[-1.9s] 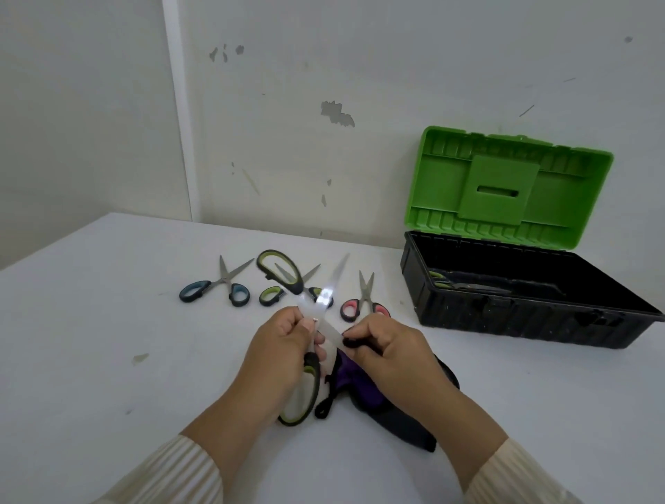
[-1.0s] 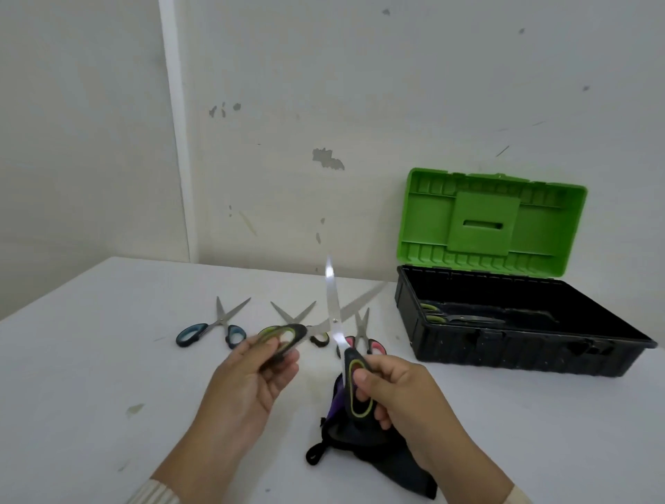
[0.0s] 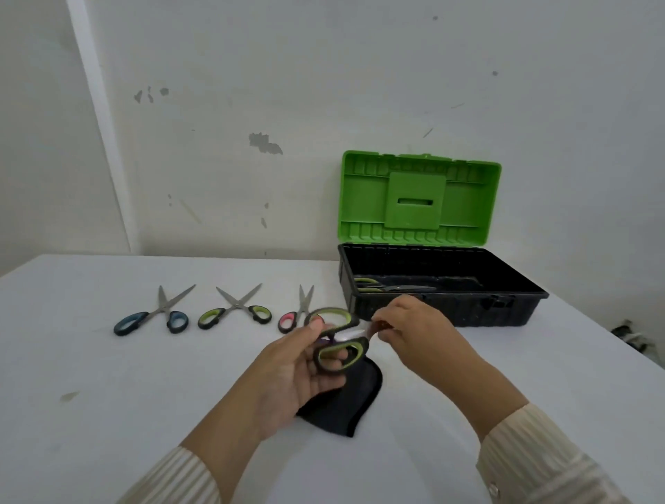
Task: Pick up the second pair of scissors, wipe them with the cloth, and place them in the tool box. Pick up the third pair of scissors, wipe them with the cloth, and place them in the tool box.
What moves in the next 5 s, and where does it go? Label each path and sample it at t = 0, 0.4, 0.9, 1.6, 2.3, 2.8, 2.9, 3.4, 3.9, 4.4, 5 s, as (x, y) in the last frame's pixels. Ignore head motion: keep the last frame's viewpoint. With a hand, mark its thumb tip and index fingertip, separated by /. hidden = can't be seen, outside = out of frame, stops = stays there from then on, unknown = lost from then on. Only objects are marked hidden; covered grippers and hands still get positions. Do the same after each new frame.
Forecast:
large green-and-black scissors: (359, 335) (411, 262) (389, 288) (383, 287) stops
red-and-black scissors: (303, 310) (303, 310) (303, 310) (305, 309) (262, 286) (253, 326) (254, 331) (273, 353) (278, 358) (286, 365) (270, 347)
purple-and-gray cloth: (343, 395) (343, 395) (343, 395) (307, 378) (310, 368) (285, 381) (284, 381) (288, 372) (284, 383) (287, 372) (282, 378)
left hand: (329, 332)/(347, 331) (412, 370)/(401, 349) (411, 364)/(398, 351) (292, 299)/(296, 294) (256, 286)/(264, 281) (248, 332)/(256, 344) (250, 334)/(254, 352) (267, 361)/(266, 377) (272, 358)/(269, 374) (278, 364)/(271, 379) (261, 349)/(262, 359)
right hand: (377, 326)/(368, 321) (428, 273)/(422, 270) (406, 294)/(411, 294) (324, 357)/(307, 343) (330, 328)/(315, 319) (290, 336)/(287, 317) (292, 336)/(288, 319) (276, 347)/(262, 345) (284, 338)/(272, 334) (302, 329)/(295, 323) (277, 362)/(275, 365)

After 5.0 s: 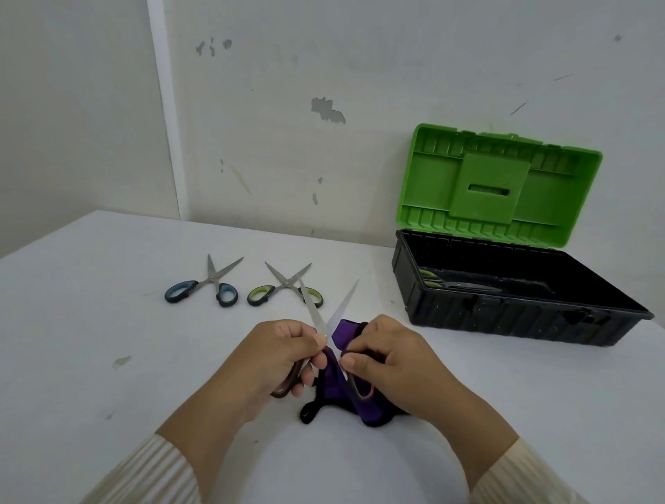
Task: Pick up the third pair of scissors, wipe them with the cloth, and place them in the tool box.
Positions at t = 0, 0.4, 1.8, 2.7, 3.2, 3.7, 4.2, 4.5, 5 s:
red-and-black scissors: (327, 337) (335, 322) (341, 335) (341, 334) (333, 306) (329, 330) (327, 345) (335, 350) (332, 344)
purple-and-gray cloth: (353, 379) (360, 379) (362, 371) (364, 370) (384, 358) (376, 375) (373, 365) (369, 369) (367, 367)
left hand: (321, 339)/(324, 351) (333, 333)/(337, 337) (331, 342)/(343, 358) (331, 342)/(346, 355) (319, 315)/(333, 303) (328, 337)/(313, 333) (334, 354)/(330, 378) (339, 351)/(337, 376) (337, 353)/(338, 374)
right hand: (340, 357)/(338, 360) (349, 340)/(347, 345) (357, 321)/(343, 316) (355, 323)/(344, 317) (402, 315)/(394, 307) (369, 340)/(361, 332) (347, 345)/(333, 338) (349, 343)/(336, 344) (349, 346)/(335, 346)

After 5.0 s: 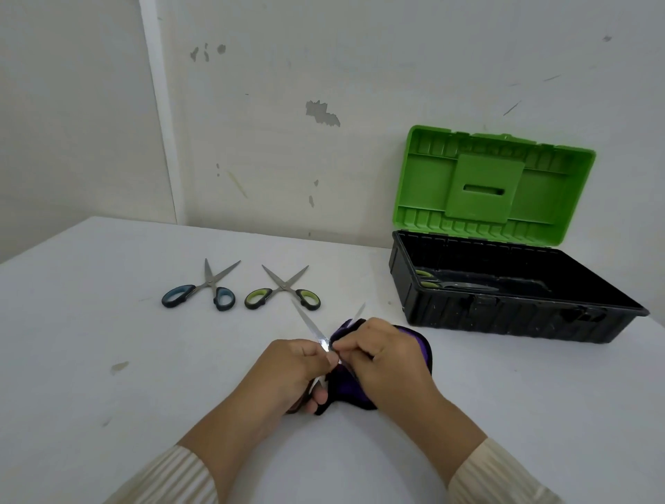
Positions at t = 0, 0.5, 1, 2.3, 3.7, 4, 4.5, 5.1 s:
red-and-black scissors: (328, 346) (332, 347) (330, 343) (347, 357) (329, 344) (341, 351) (327, 339) (289, 302)
purple-and-gray cloth: (364, 369) (362, 372) (358, 374) (368, 367) (386, 361) (386, 355) (360, 366) (373, 364)
left hand: (334, 355)/(335, 377) (335, 355)/(333, 375) (329, 339)/(329, 359) (346, 371)/(355, 378) (336, 365)/(346, 378) (330, 363)/(351, 370) (321, 349)/(339, 362) (293, 314)/(305, 313)
right hand: (346, 348)/(332, 348) (350, 342)/(338, 345) (350, 362)/(356, 370) (354, 329)/(346, 327) (340, 346)/(327, 345) (403, 304)/(393, 299) (360, 328)/(354, 329) (332, 345)/(336, 351)

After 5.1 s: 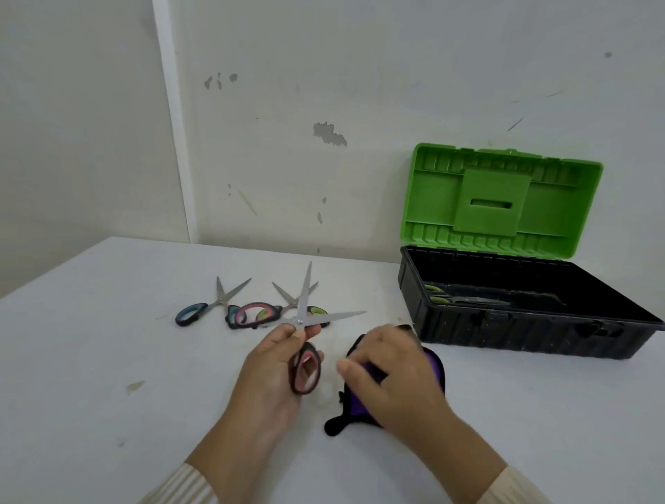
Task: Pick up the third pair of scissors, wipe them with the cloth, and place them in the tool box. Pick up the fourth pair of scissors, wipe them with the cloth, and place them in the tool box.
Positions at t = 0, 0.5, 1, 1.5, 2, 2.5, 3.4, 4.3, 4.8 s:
red-and-black scissors: (300, 321) (349, 317) (364, 327) (512, 344) (553, 265) (525, 299) (535, 303) stops
smaller green-and-black scissors: (293, 303) (293, 303) (293, 303) (293, 303) (293, 303) (293, 303) (295, 304) (311, 350) (339, 361)
purple-and-gray cloth: (384, 382) (380, 387) (380, 387) (380, 387) (380, 387) (380, 387) (379, 386) (377, 386) (381, 398)
left hand: (304, 332)/(316, 331) (315, 332)/(322, 331) (346, 348)/(366, 361) (486, 414)/(473, 378) (516, 383)/(500, 356) (514, 371)/(496, 342) (292, 309)/(289, 299) (312, 353)/(307, 370) (345, 362)/(327, 386)
right hand: (343, 363)/(347, 369) (361, 356)/(355, 350) (365, 336)/(362, 358) (501, 333)/(510, 363) (558, 269)/(548, 276) (536, 301)/(535, 305) (380, 348)/(365, 340) (384, 339)/(372, 323) (350, 344)/(340, 344)

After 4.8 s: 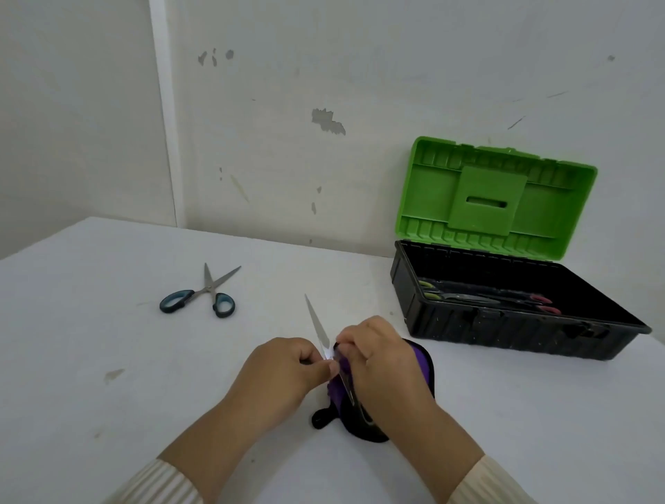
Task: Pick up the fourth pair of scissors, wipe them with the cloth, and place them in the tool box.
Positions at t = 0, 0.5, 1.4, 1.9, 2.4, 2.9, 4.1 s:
smaller green-and-black scissors: (330, 354) (330, 351) (322, 343) (328, 317) (295, 328) (327, 343) (311, 310)
purple-and-gray cloth: (372, 393) (371, 390) (374, 381) (363, 396) (381, 371) (378, 380) (380, 367)
left hand: (337, 356)/(318, 380) (333, 355)/(316, 377) (325, 341)/(304, 365) (321, 328)/(329, 327) (291, 337)/(299, 338) (317, 369)/(330, 374) (298, 318)/(310, 324)
right hand: (343, 337)/(333, 338) (343, 337)/(333, 334) (393, 332)/(375, 330) (341, 346)/(352, 370) (396, 334)/(380, 326) (339, 339)/(327, 337) (400, 327)/(387, 320)

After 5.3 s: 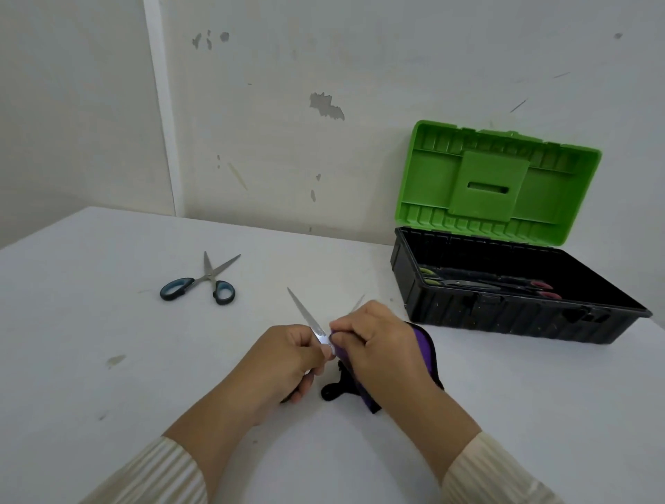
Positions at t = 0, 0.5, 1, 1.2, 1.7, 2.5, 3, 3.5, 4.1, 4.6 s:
smaller green-and-black scissors: (327, 343) (333, 350) (334, 350) (338, 352) (337, 296) (328, 336) (326, 336) (325, 334) (331, 331) (319, 323)
purple-and-gray cloth: (379, 369) (382, 366) (382, 365) (380, 352) (369, 371) (378, 360) (377, 359) (377, 360) (368, 363) (381, 361)
left hand: (325, 352)/(318, 366) (330, 352)/(321, 368) (330, 356)/(318, 374) (331, 358)/(319, 374) (297, 300)/(312, 304) (324, 339)/(335, 360) (320, 340)/(330, 359) (317, 336)/(327, 354) (319, 334)/(328, 354) (310, 324)/(321, 346)
right hand: (338, 326)/(329, 324) (338, 324)/(328, 322) (343, 332)/(337, 335) (395, 302)/(384, 298) (356, 320)/(366, 349) (342, 337)/(327, 341) (334, 340)/(322, 344) (342, 332)/(330, 328) (350, 313)/(341, 309) (337, 330)/(330, 335)

